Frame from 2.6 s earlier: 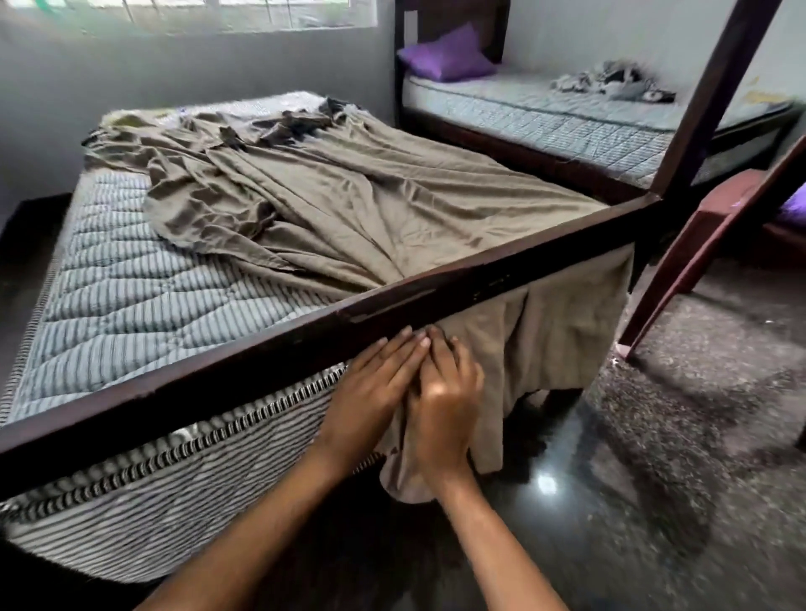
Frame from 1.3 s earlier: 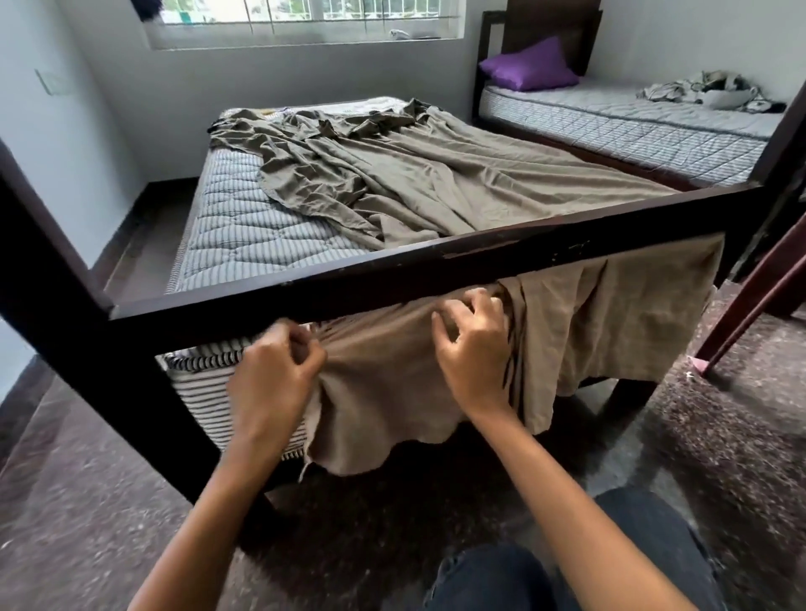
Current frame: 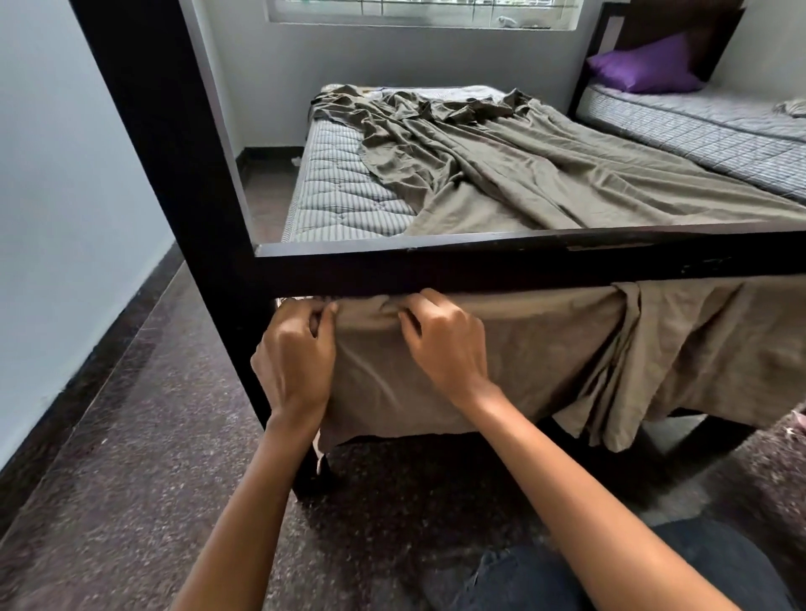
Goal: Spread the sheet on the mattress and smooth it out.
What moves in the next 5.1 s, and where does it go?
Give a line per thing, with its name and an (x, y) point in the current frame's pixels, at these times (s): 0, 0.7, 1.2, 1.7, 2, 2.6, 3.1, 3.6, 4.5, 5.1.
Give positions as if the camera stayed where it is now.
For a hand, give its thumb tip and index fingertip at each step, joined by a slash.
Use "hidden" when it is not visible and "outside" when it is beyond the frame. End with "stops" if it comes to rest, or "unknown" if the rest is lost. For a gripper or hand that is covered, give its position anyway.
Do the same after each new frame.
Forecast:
olive-beige bed sheet: (529, 189) (528, 185) (545, 184) (540, 181) (545, 178) (559, 180) (564, 177) (636, 170) (665, 145) (735, 147)
left hand: (326, 302)/(320, 308) (327, 318)/(330, 313) (418, 317)/(409, 302) (436, 313)/(439, 293) (415, 310)/(414, 301) (442, 310)/(441, 302) (662, 322)/(670, 319) outside outside outside
right hand: (403, 310)/(406, 313) (414, 313)/(414, 324) (456, 316)/(460, 311) (472, 318)/(470, 311) (464, 306)/(457, 311) (541, 304)/(535, 311) (695, 306)/(695, 290) outside outside outside

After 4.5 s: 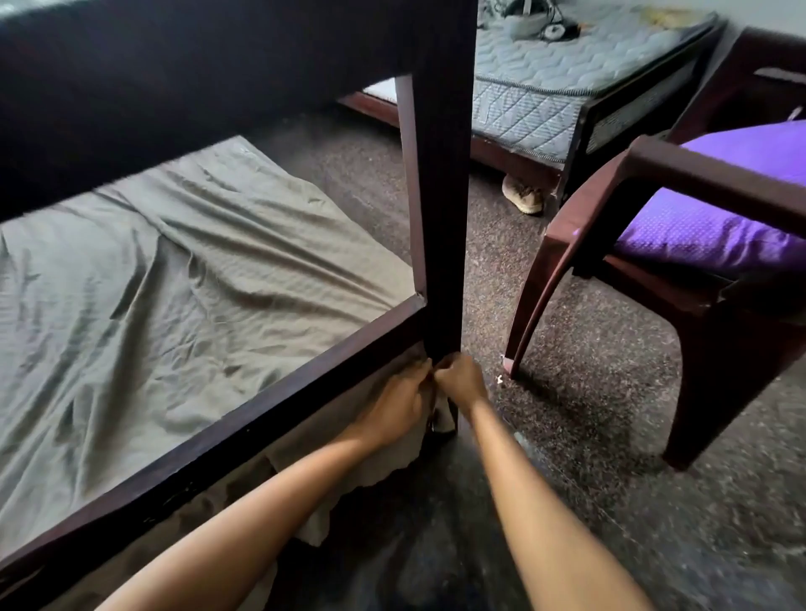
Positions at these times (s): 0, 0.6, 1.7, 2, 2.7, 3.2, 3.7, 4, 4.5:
olive-beige bed sheet: (139, 296) (199, 288) (292, 152) (254, 192) (224, 227) (225, 235) (228, 238) (221, 252) (250, 226)
left hand: (423, 375)/(438, 366) (475, 310)/(485, 298) (435, 280)/(427, 290) (400, 275)/(408, 296) (415, 300)/(424, 287) (428, 326)/(435, 320) (438, 313)/(441, 310) (448, 321)/(454, 314) (444, 304)/(445, 295)
right hand: (432, 373)/(430, 375) (450, 260)/(458, 257) (421, 251)/(423, 245) (374, 249)/(385, 245) (389, 275)/(391, 279) (406, 280)/(403, 287) (411, 292)/(418, 287) (427, 300)/(426, 296) (428, 281)/(421, 276)

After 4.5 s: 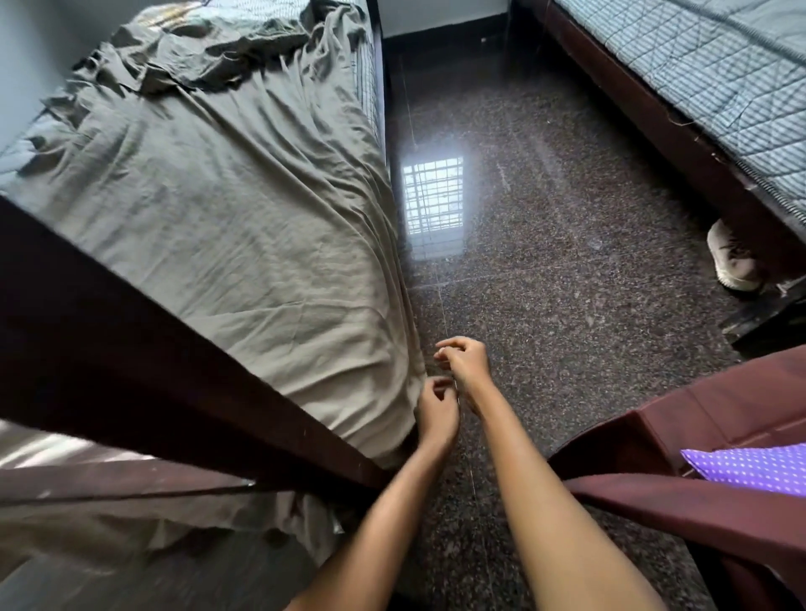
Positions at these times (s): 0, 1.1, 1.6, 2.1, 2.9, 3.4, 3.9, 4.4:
olive-beige bed sheet: (233, 214) outside (2, 346) (4, 345) outside outside outside outside
left hand: (447, 396)/(454, 387) (234, 532)/(266, 519) (270, 553)/(293, 523) (273, 520)/(287, 503) outside/(9, 534) (34, 543)/(55, 541) outside outside
right hand: (444, 356)/(433, 348) (316, 529)/(337, 504) (343, 532)/(349, 528) (309, 506)/(324, 511) (68, 523)/(112, 506) (142, 543)/(169, 531) (165, 516)/(203, 515) outside

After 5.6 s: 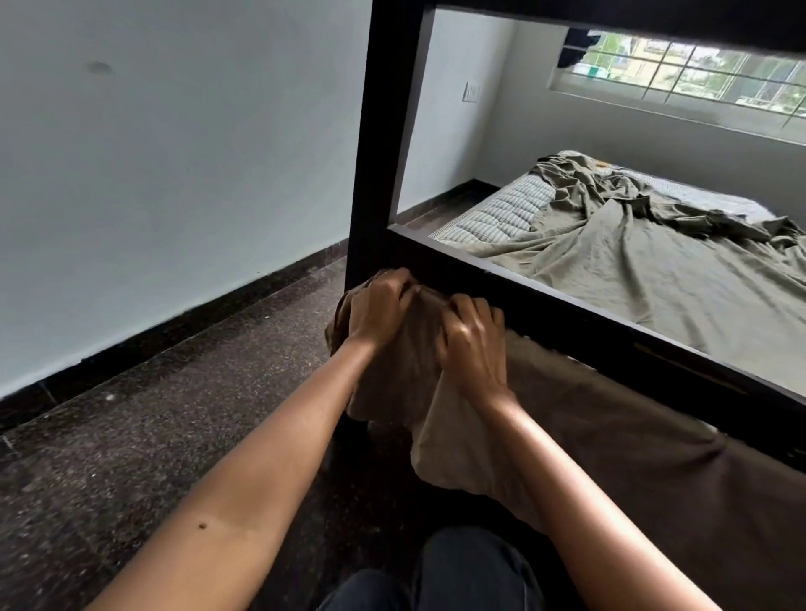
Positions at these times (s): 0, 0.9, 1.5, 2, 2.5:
olive-beige bed sheet: (636, 271) (605, 343) stops
left hand: (416, 283)/(409, 287) (400, 223)/(396, 228) outside (320, 30)/(338, 18) (442, 79)/(467, 77)
right hand: (446, 338)/(448, 324) (414, 244)/(411, 218) outside outside/(353, 6) (425, 103)/(455, 100)

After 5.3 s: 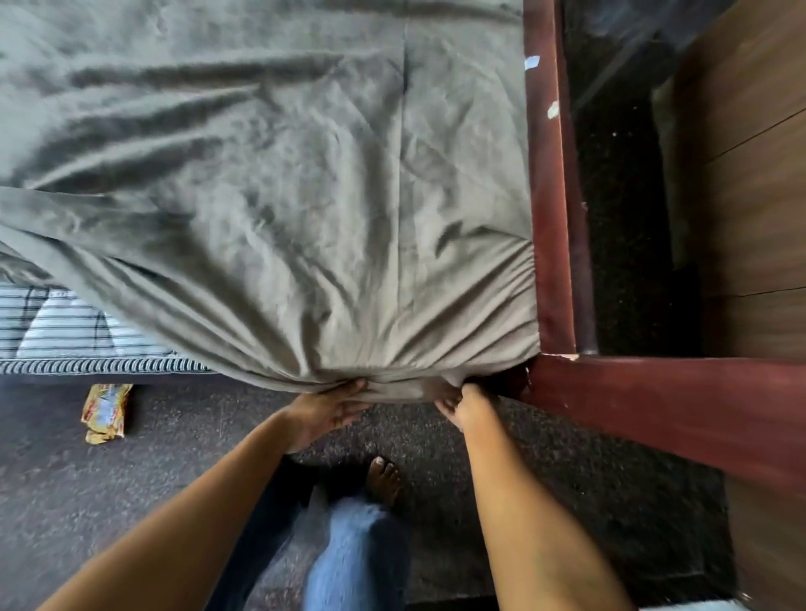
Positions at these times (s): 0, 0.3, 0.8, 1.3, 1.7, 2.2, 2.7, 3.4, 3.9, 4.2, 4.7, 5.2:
olive-beige bed sheet: (264, 164) (237, 154) (196, 111) (194, 104) (151, 95) (17, 82) outside outside outside outside outside outside
left hand: (362, 386)/(371, 383) (364, 372)/(375, 409) (328, 369)/(336, 370) (316, 366)/(332, 374) (247, 394)/(261, 398) (96, 268)/(126, 280) outside outside outside outside outside outside
right hand: (457, 387)/(455, 384) (465, 382)/(456, 387) (497, 368)/(500, 367) (507, 367)/(491, 379) (484, 371)/(485, 374) (163, 375)/(127, 378) (82, 380)/(91, 370) (91, 326)/(66, 337) (94, 312)/(156, 317) outside outside outside

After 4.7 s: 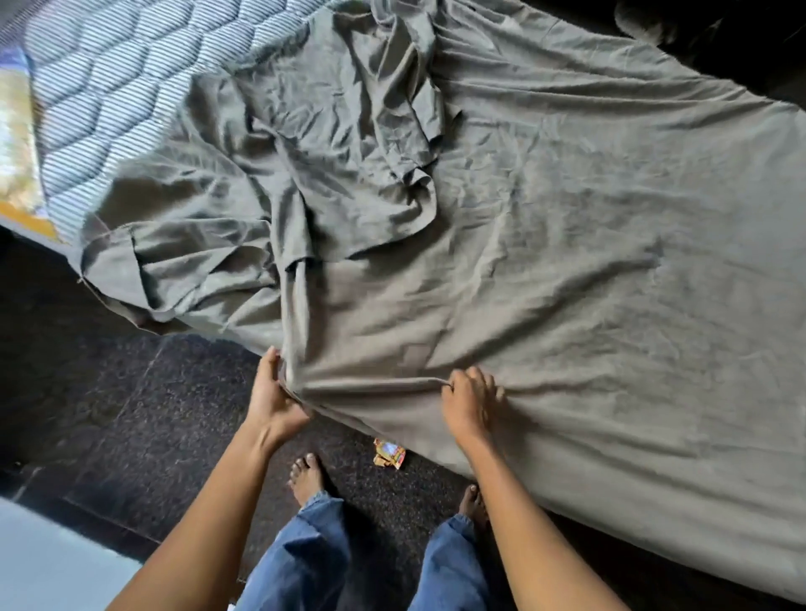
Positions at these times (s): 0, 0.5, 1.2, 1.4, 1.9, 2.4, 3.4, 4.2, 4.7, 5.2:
olive-beige bed sheet: (491, 265) (429, 243) (366, 176) (343, 165) (225, 142) (220, 144) (167, 87) (63, 101) (109, 114) (118, 96)
left hand: (295, 343)/(319, 336) (233, 348)/(261, 348) (62, 303)/(62, 301) (117, 248)/(79, 233) outside (38, 232)/(47, 223) (13, 119)/(8, 118) outside outside (0, 78)/(14, 74)
right hand: (451, 386)/(450, 381) (297, 331)/(307, 282) (211, 183)/(208, 168) (210, 204)/(194, 145) (109, 127)/(111, 100) (91, 200)/(107, 166) (1, 107)/(36, 105) outside outside outside/(5, 70)

